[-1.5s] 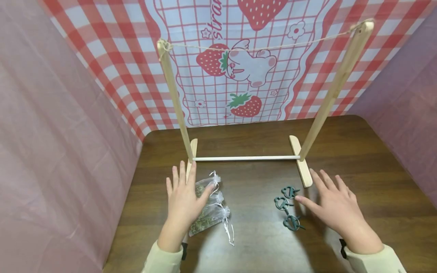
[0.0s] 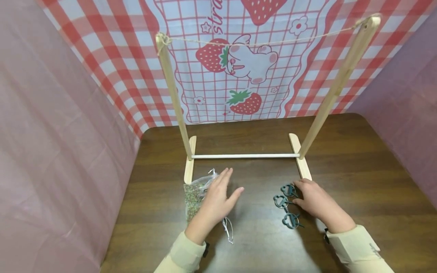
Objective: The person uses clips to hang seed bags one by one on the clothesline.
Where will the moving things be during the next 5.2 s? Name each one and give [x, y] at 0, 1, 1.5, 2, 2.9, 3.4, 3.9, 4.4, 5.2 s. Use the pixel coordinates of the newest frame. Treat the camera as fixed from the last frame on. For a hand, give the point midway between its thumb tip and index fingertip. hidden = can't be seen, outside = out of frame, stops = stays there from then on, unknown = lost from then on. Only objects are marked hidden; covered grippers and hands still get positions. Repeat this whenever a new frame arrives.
green plastic clip: [289, 190] [289, 191] [284, 185] [264, 189] [253, 194] [253, 192] stops
left hand: [241, 177] [243, 179] [245, 179] [252, 184] [261, 192] [260, 191] [260, 190] [255, 190] [252, 190]
right hand: [296, 191] [297, 193] [294, 189] [275, 190] [263, 195] [262, 192] stops

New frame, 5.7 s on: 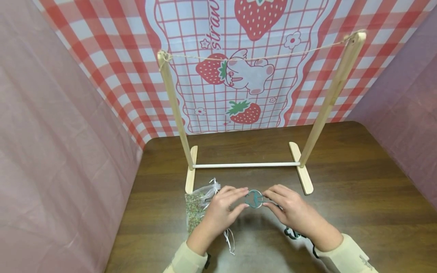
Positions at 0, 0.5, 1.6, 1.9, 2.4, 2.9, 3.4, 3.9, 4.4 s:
green plastic clip: [255, 199] [255, 199] [259, 199] [259, 198] [261, 196] [269, 184] [279, 164] [292, 137] [311, 104]
sheer mesh seed bag: [201, 195] [201, 195] [208, 190] [207, 191] [205, 190] [215, 180] [227, 168] [245, 149] [259, 139]
left hand: [252, 198] [252, 198] [215, 186] [213, 190] [211, 183] [219, 171] [230, 159] [245, 140] [258, 126]
right hand: [265, 199] [265, 199] [270, 200] [270, 200] [271, 198] [280, 187] [291, 167] [307, 140] [327, 107]

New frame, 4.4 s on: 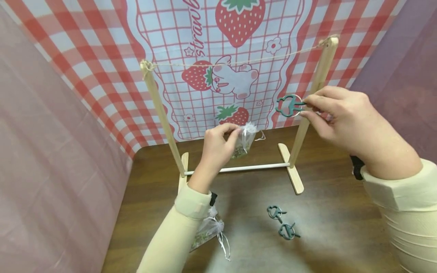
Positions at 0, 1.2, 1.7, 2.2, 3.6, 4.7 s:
green plastic clip: [290, 105] [301, 53] [299, 51] [297, 56] [291, 67] [292, 73]
sheer mesh seed bag: [244, 142] [265, 112] [267, 102] [268, 94] [276, 95] [281, 104]
left hand: [244, 129] [264, 99] [267, 87] [268, 78] [278, 77] [276, 96]
right hand: [305, 108] [320, 51] [318, 51] [317, 55] [307, 68] [300, 71]

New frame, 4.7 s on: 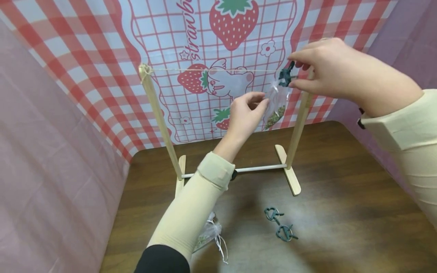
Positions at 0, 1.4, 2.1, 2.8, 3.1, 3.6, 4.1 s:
left hand: [270, 98] [247, 133] [232, 161] [226, 181] [223, 185] [228, 190] [235, 197]
right hand: [293, 73] [300, 123] [296, 154] [288, 182] [286, 188] [281, 194] [278, 204]

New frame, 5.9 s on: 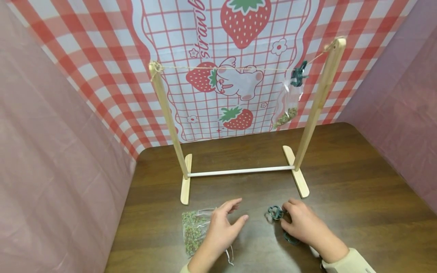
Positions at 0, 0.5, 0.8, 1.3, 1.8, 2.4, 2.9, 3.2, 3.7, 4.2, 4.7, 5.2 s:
green plastic clip: [275, 212] [265, 211] [257, 213] [252, 214] [249, 210] [250, 209] [250, 209] [251, 209] [251, 210] [251, 212] stops
left hand: [249, 206] [252, 206] [257, 209] [258, 212] [255, 208] [254, 207] [249, 208] [248, 209] [248, 209] [248, 211] [234, 206] [213, 211]
right hand: [287, 216] [275, 213] [268, 215] [263, 216] [258, 209] [260, 210] [260, 209] [260, 210] [260, 211] [260, 213] [261, 212] [263, 212]

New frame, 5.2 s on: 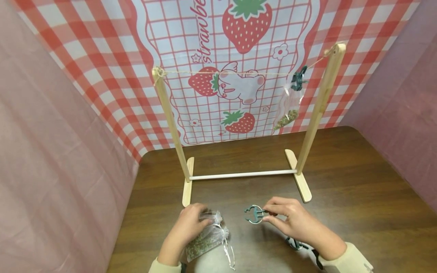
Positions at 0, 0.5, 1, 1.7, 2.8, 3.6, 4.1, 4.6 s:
green plastic clip: [255, 214] [256, 214] [257, 213] [262, 202] [264, 176] [263, 152] [265, 137] [266, 112]
sheer mesh seed bag: [210, 220] [210, 222] [207, 220] [209, 203] [221, 176] [230, 156] [235, 144] [237, 135]
left hand: [215, 214] [214, 220] [211, 212] [210, 194] [220, 166] [229, 145] [234, 134] [236, 124]
right hand: [265, 215] [265, 216] [266, 214] [270, 205] [276, 180] [276, 156] [278, 141] [281, 116]

